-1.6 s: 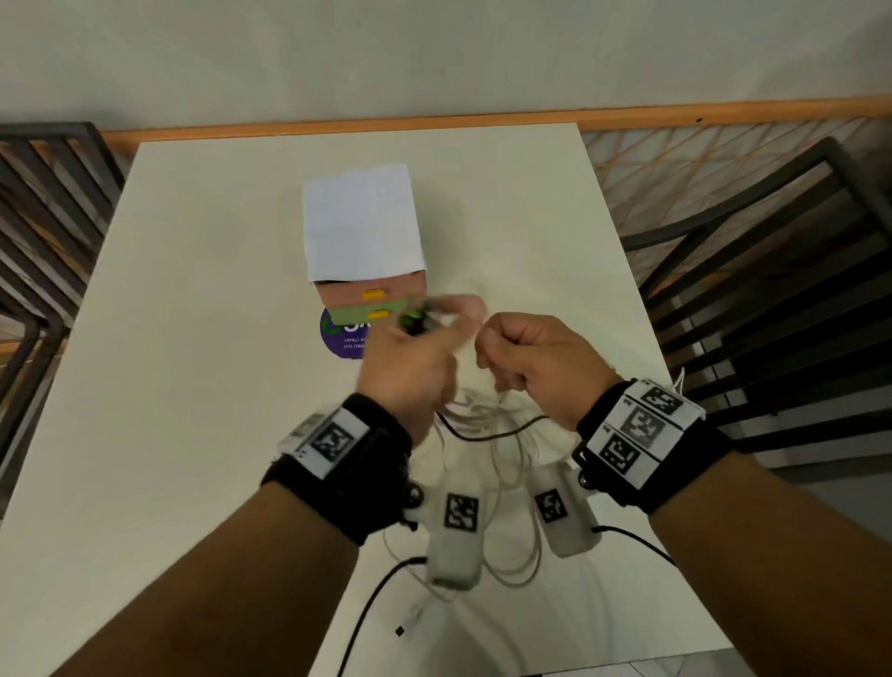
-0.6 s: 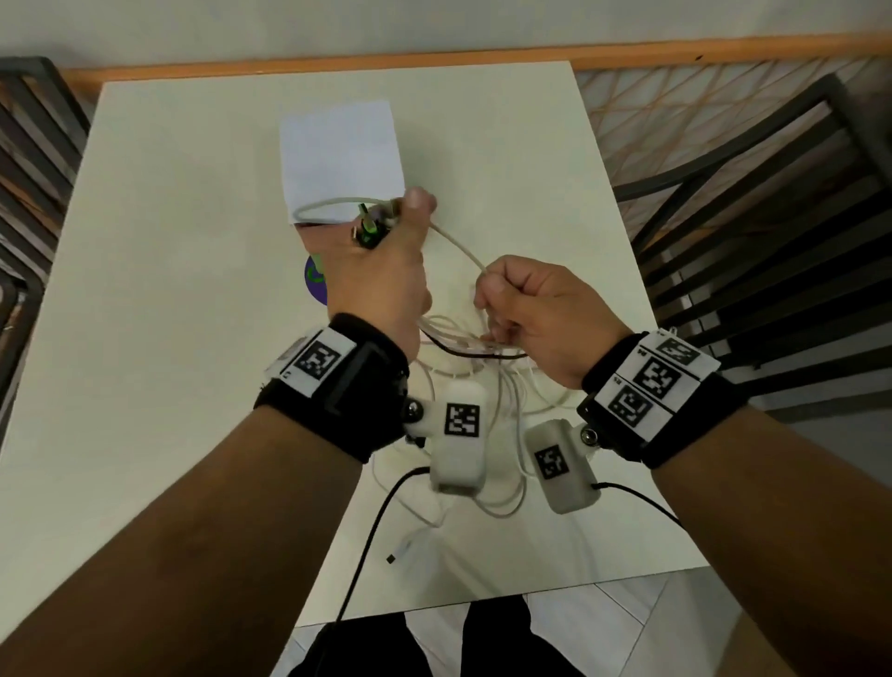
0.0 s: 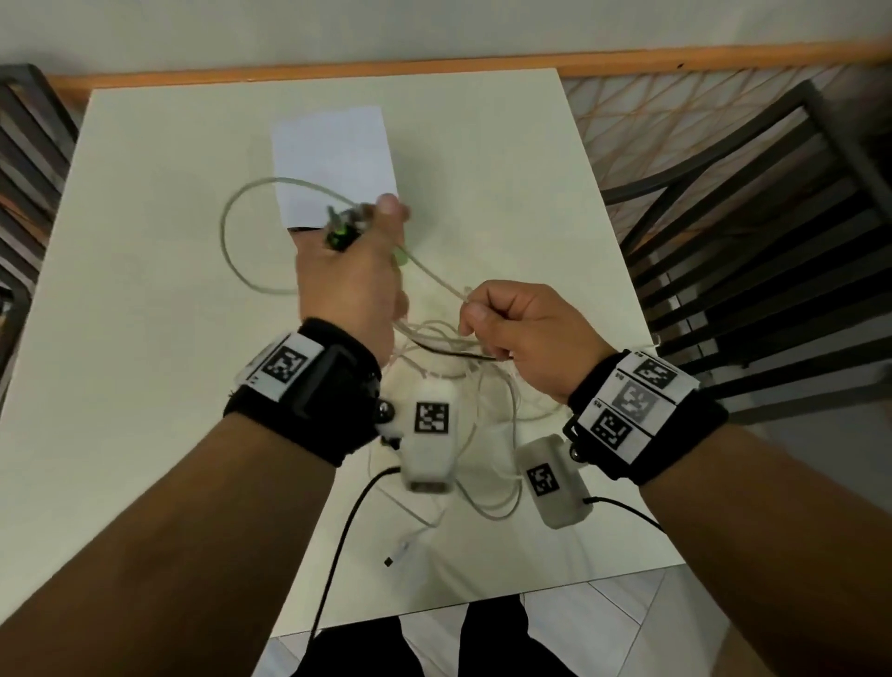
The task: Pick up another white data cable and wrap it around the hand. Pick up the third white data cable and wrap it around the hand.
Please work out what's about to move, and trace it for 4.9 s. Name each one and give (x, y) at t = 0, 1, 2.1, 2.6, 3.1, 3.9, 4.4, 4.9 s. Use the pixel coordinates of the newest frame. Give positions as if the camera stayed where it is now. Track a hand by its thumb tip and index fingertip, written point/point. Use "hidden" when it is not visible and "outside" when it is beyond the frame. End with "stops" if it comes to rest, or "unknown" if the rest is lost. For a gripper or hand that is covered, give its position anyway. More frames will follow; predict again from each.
bundle of USB data cables: (346, 229) (608, 201) outside (688, 271) (735, 251) (666, 294) (626, 297) (563, 287)
white data cable: (362, 209) (694, 164) hidden hidden hidden hidden hidden hidden
left hand: (405, 214)/(404, 230) (689, 191)/(664, 144) outside outside/(843, 333) (891, 303)/(839, 318) (708, 316)/(732, 325) (654, 322)/(670, 329) (638, 321)/(614, 328)
right hand: (468, 308)/(466, 332) (711, 219)/(677, 224) (810, 379)/(747, 289) (667, 318)/(668, 358) (674, 319)/(659, 322) (719, 284)/(690, 212) (678, 299)/(621, 245) (604, 397)/(614, 396)

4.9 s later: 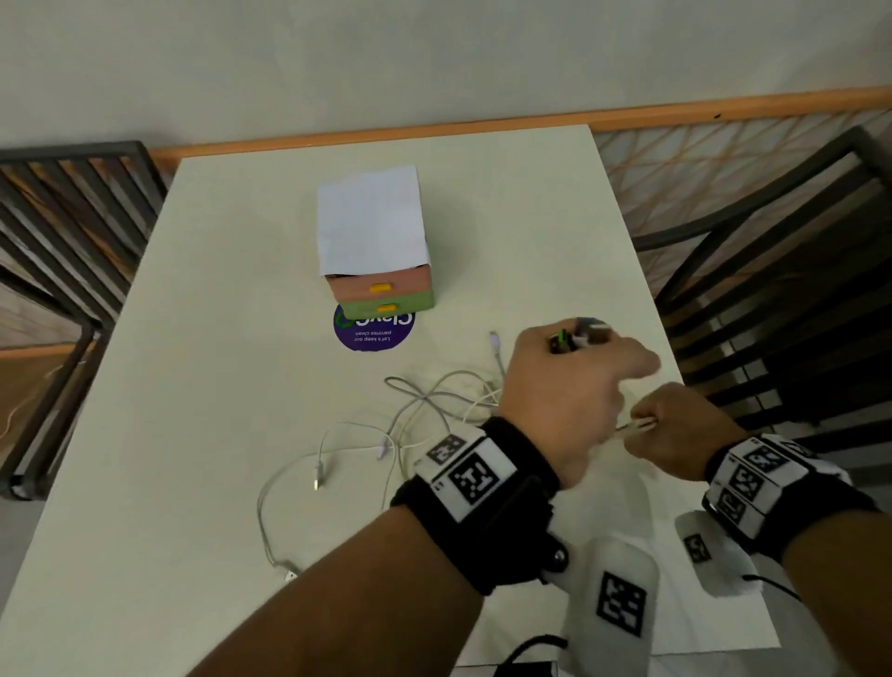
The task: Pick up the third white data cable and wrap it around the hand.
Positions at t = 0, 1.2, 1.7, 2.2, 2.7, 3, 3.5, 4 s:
bundle of USB data cables: (577, 336) (373, 325) (356, 315) (412, 308) (369, 297) (391, 292) (400, 288) (436, 312)
white data cable with lavender plugs: (429, 396) (438, 354) (462, 369) (456, 305) (447, 311) (464, 296) (460, 304) (470, 323)
left hand: (647, 375)/(613, 382) (444, 312)/(397, 340) (432, 293)/(385, 336) (455, 285)/(458, 273) (416, 268)/(414, 293) (439, 269)/(446, 293) (443, 257)/(439, 284) (468, 300)/(463, 316)
right hand: (628, 451)/(639, 451) (435, 359)/(453, 386) (483, 355)/(492, 371) (454, 319)/(447, 347) (472, 328)/(465, 344) (486, 323)/(477, 340) (480, 331)/(470, 350) (475, 353)/(473, 372)

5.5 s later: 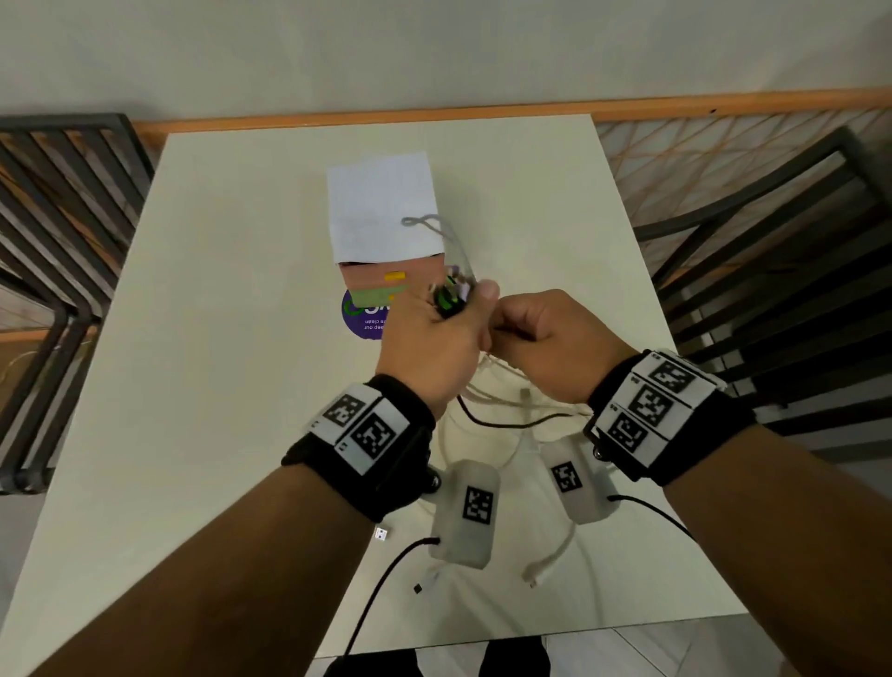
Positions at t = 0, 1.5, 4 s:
bundle of USB data cables: (450, 296) (475, 278) (729, 324)
white data cable with lavender plugs: (454, 243) (533, 268) hidden
left hand: (492, 281)/(491, 316) (537, 264)/(544, 255) outside
right hand: (480, 337)/(478, 346) (527, 330)/(522, 341) (677, 373)/(673, 378)

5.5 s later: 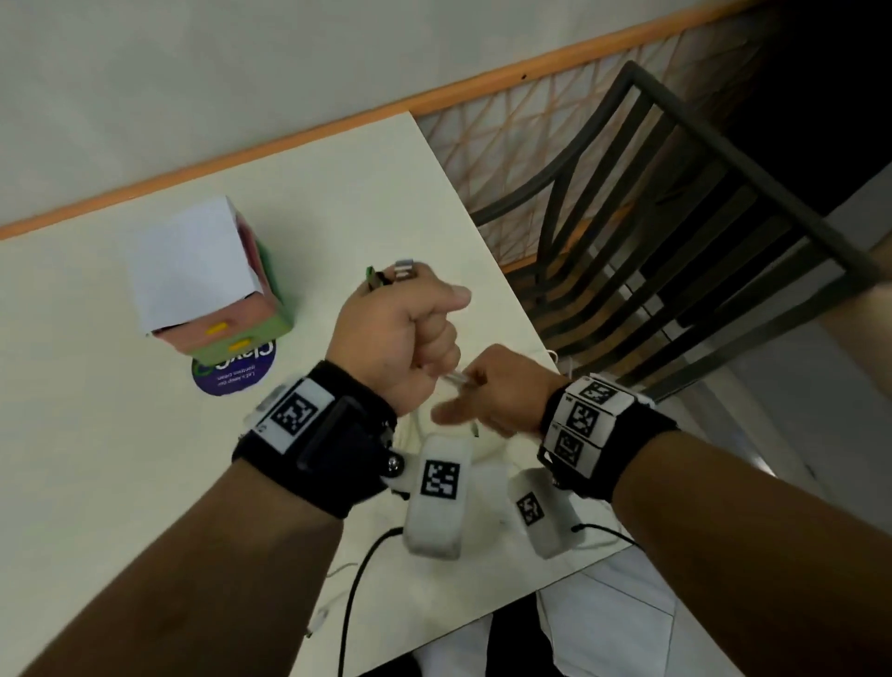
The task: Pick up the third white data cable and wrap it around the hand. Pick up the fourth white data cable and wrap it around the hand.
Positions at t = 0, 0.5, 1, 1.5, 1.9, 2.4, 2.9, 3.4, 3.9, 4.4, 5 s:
bundle of USB data cables: (393, 276) (342, 377) (344, 359) (321, 334) (344, 355) (301, 349) (278, 381) (253, 374) (237, 324) (278, 295) (518, 202)
white data cable: hidden (406, 423) (408, 382) (371, 381) (430, 330) (377, 319) (393, 333) (399, 319) (446, 286) (468, 214) hidden
left hand: (465, 306)/(403, 318) (400, 386)/(357, 398) (400, 354)/(362, 375) (375, 308)/(358, 343) (407, 351)/(343, 381) (380, 353)/(308, 373) (326, 405)/(286, 404) (312, 401)/(266, 398) (308, 358)/(265, 347) (352, 336)/(318, 323) (588, 232)/(562, 230)
right hand: (429, 413)/(476, 414) (422, 439)/(425, 432) (418, 364)/(431, 379) (375, 394)/(387, 403) (442, 320)/(467, 319) (365, 326)/(364, 324) (383, 372)/(369, 348) (368, 373)/(374, 378) (409, 346)/(413, 353) (511, 202)/(508, 214) (600, 300)/(552, 263)

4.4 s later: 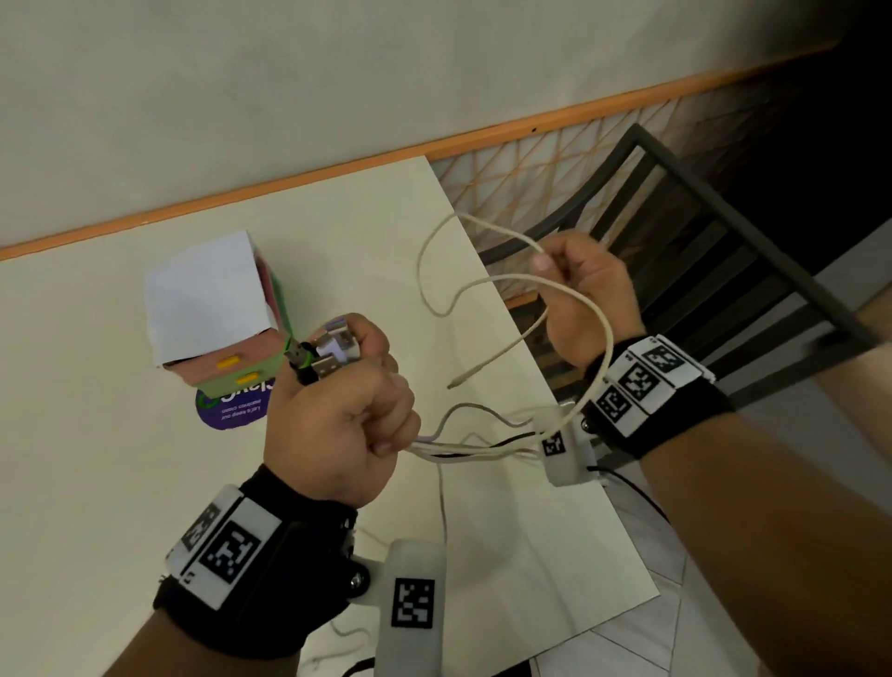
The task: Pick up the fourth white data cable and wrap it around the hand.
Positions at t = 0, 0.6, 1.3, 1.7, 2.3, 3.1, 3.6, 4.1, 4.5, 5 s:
bundle of USB data cables: (323, 355) (558, 275) (518, 369) (597, 351) (543, 421) (191, 469) (179, 460) (170, 423) (216, 390) (64, 392)
short white data cable: hidden hidden hidden hidden hidden (276, 546) (276, 546) (241, 441) (184, 484) (192, 406)
left hand: (394, 397)/(359, 382) (621, 304)/(601, 306) (671, 395)/(632, 417) (684, 395)/(659, 403) (678, 482)/(644, 500) (261, 495)/(223, 505) (244, 483)/(196, 494) (249, 393)/(191, 440) (271, 356)/(283, 396) (128, 335)/(127, 412)
right hand: (536, 260)/(533, 272) (628, 366)/(578, 324) (597, 416)/(599, 437) unknown

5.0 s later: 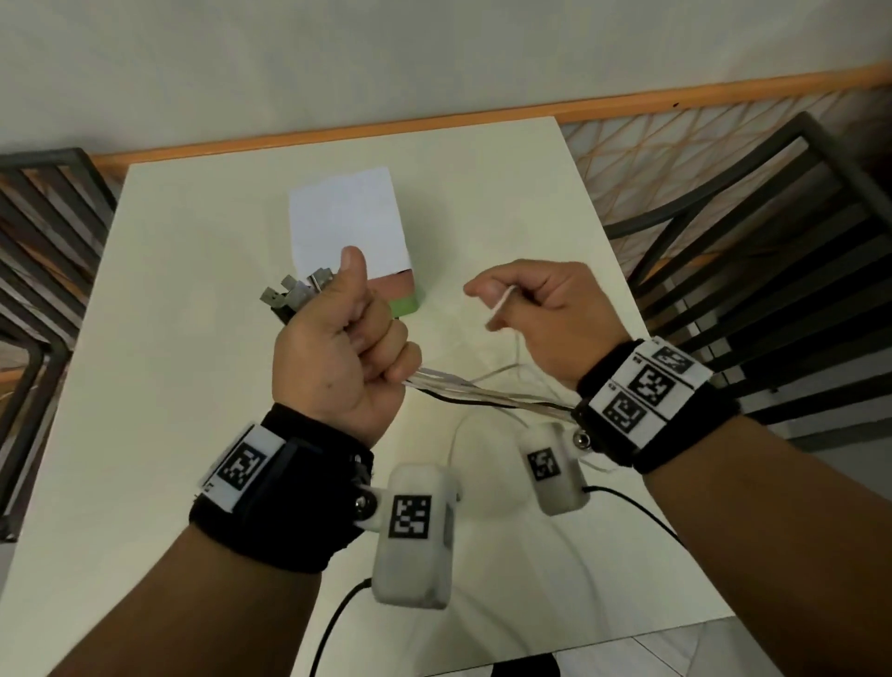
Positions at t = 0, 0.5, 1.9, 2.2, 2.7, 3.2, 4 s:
bundle of USB data cables: (298, 295) (321, 274) (303, 260) (339, 279) (358, 321) (286, 334) (287, 333)
short white data cable: (513, 328) hidden (436, 440) (401, 481) (418, 457) (420, 465) (299, 321)
left hand: (351, 249)/(353, 325) (417, 259)/(362, 316) (386, 294)/(319, 320) (427, 303)/(363, 335) (425, 365)/(343, 379) (379, 361)/(306, 379) (377, 313)/(344, 339)
right hand: (483, 290)/(471, 291) (402, 396)/(440, 410) (489, 415)/(532, 401) (397, 398)/(448, 412) (467, 466)/(507, 447) (471, 436)/(459, 441) (359, 338)/(380, 349)

